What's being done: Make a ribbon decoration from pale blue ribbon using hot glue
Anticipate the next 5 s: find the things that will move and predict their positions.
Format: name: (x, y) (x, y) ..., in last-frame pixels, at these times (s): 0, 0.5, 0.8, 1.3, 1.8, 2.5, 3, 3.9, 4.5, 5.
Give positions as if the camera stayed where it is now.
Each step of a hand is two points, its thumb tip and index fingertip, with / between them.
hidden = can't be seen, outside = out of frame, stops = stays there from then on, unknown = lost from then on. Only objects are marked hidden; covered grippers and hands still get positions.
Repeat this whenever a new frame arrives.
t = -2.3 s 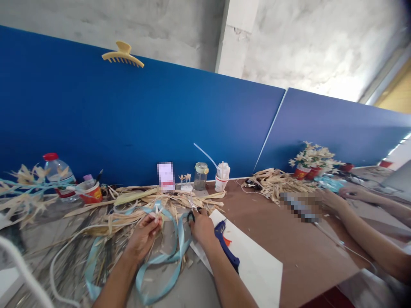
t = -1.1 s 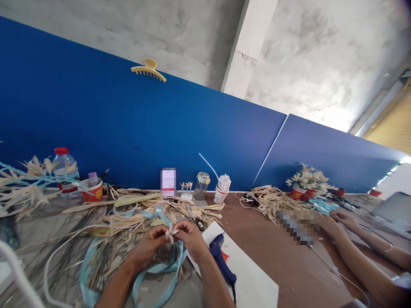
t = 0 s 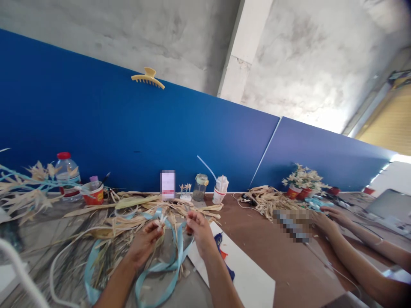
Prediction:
blue hot glue gun: (220, 245) (214, 249) (213, 248) (224, 238) (193, 230) (177, 238) (177, 237) (180, 237) (185, 234) (197, 235)
right hand: (186, 218)/(188, 214) (217, 262)/(220, 255) (220, 259)/(218, 254) (222, 245)/(221, 241) (189, 240)/(185, 237) (175, 249)/(172, 247) (175, 248)/(172, 246) (177, 247)/(174, 245) (182, 243)/(178, 238) unknown

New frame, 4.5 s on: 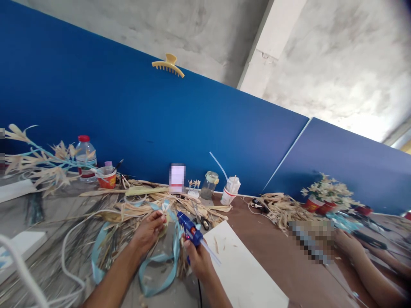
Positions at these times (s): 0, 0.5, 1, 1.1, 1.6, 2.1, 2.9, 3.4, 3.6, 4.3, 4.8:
blue hot glue gun: (191, 230) (203, 234) (215, 237) (223, 240) (225, 248) (227, 251) stops
left hand: (169, 218)/(163, 216) (169, 217)/(164, 216) (169, 216)/(165, 215) (169, 215)/(166, 216) (168, 216)/(166, 218) (171, 219)/(168, 219) (173, 219)/(170, 222) (172, 217)/(170, 220) (173, 217)/(169, 220) (168, 212)/(169, 216) (165, 210)/(161, 213)

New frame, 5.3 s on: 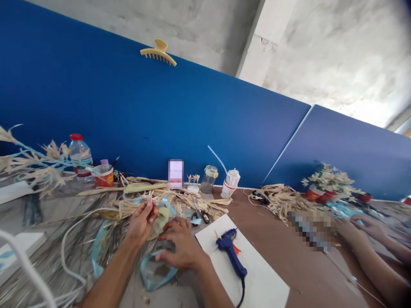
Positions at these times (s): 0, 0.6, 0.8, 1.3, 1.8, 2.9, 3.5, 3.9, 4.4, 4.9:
pale blue ribbon: (161, 265) (185, 221) (184, 221) (183, 228) (183, 220) (177, 231) (180, 237) (176, 237) (175, 234) (177, 232)
small corn husk flower: (152, 200) (168, 211) (170, 214) (169, 215) (153, 204) (175, 244) (153, 207) (155, 207) (158, 206) (161, 208)
left hand: (155, 203)/(155, 205) (169, 217)/(169, 220) (172, 220)/(172, 222) (168, 221)/(168, 224) (154, 205)/(154, 206) (171, 248)/(175, 257) (155, 213)/(157, 215) (157, 212)/(158, 214) (160, 212)/(159, 213) (163, 214)/(162, 215)
right hand: (156, 254)/(156, 241) (195, 208)/(191, 214) (188, 214)/(186, 214) (201, 216)/(195, 208) (194, 221)/(192, 226) (188, 212)/(186, 208) (198, 219)/(194, 214) (199, 180)/(197, 184) (186, 201)/(186, 202) (181, 224)/(178, 223)

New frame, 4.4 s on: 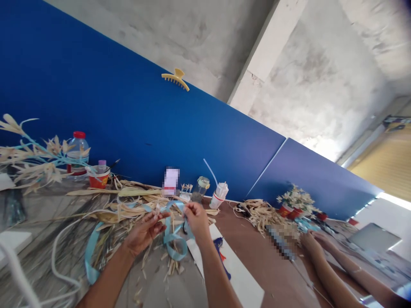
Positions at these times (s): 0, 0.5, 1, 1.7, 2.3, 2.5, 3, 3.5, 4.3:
blue hot glue gun: (218, 248) (218, 248) (218, 248) (218, 248) (218, 248) (218, 248) (218, 248) (214, 250) (231, 236)
small corn husk flower: (159, 211) (161, 213) (173, 222) (172, 217) (170, 216) (170, 216) (165, 217) stops
left hand: (160, 217)/(159, 218) (162, 219)/(160, 220) (174, 225)/(171, 229) (173, 222)/(172, 219) (170, 220)/(167, 221) (172, 220)/(168, 221) (170, 221)/(167, 222) (169, 220)/(165, 224) (168, 220)/(163, 224)
right hand: (185, 207)/(185, 209) (177, 230)/(174, 229) (176, 222)/(175, 223) (179, 228)/(174, 226) (181, 231)/(176, 230) (182, 224)/(177, 223) (205, 214)/(200, 211) (215, 257)/(218, 255) (229, 236)/(225, 236)

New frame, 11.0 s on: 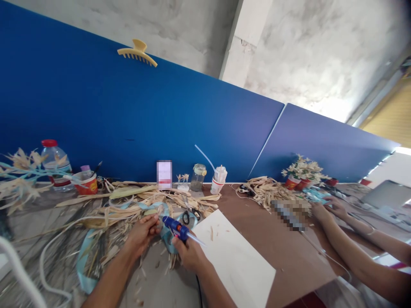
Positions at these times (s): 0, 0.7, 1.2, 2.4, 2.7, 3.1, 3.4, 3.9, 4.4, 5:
blue hot glue gun: (177, 229) (176, 230) (177, 229) (220, 235) (219, 238) (218, 242) stops
small corn husk flower: (159, 214) (159, 214) (160, 214) (157, 209) (158, 209) (168, 215) (171, 215) (171, 214) (171, 215) (167, 216)
left hand: (162, 215)/(159, 220) (162, 215)/(158, 220) (162, 215)/(159, 219) (159, 216)/(157, 214) (161, 216)/(159, 213) (166, 220)/(167, 216) (168, 220)/(169, 217) (169, 222)/(173, 219) (168, 217)/(169, 213) (168, 220)/(166, 218)
right hand: (175, 236)/(173, 232) (175, 237)/(173, 233) (175, 237)/(173, 231) (222, 244)/(224, 240) (222, 243)/(223, 235) (173, 222)/(168, 221) (169, 219)/(168, 223) (172, 215)/(168, 221) (176, 216)/(173, 224) (169, 219)/(166, 226)

